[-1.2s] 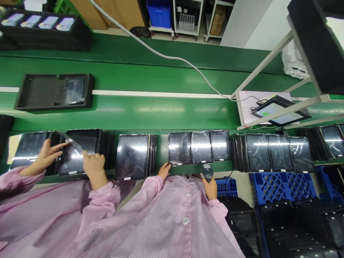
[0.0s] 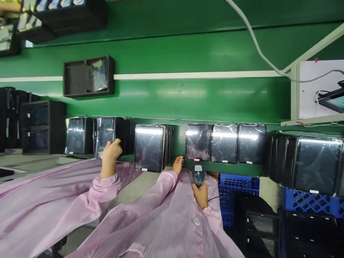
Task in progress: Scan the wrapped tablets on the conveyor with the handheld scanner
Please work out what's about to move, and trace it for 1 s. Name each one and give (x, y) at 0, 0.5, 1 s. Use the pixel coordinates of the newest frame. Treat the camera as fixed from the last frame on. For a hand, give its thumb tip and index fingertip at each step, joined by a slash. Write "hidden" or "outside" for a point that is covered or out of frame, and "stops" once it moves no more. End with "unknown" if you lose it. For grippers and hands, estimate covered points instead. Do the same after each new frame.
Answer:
handheld barcode scanner: (198, 175) (200, 175) (251, 175)
left hand: (115, 135)/(126, 140) (184, 155)/(184, 156) (196, 147)/(191, 148)
right hand: (194, 182)/(195, 179) (196, 182)/(198, 178) (241, 182)/(242, 183)

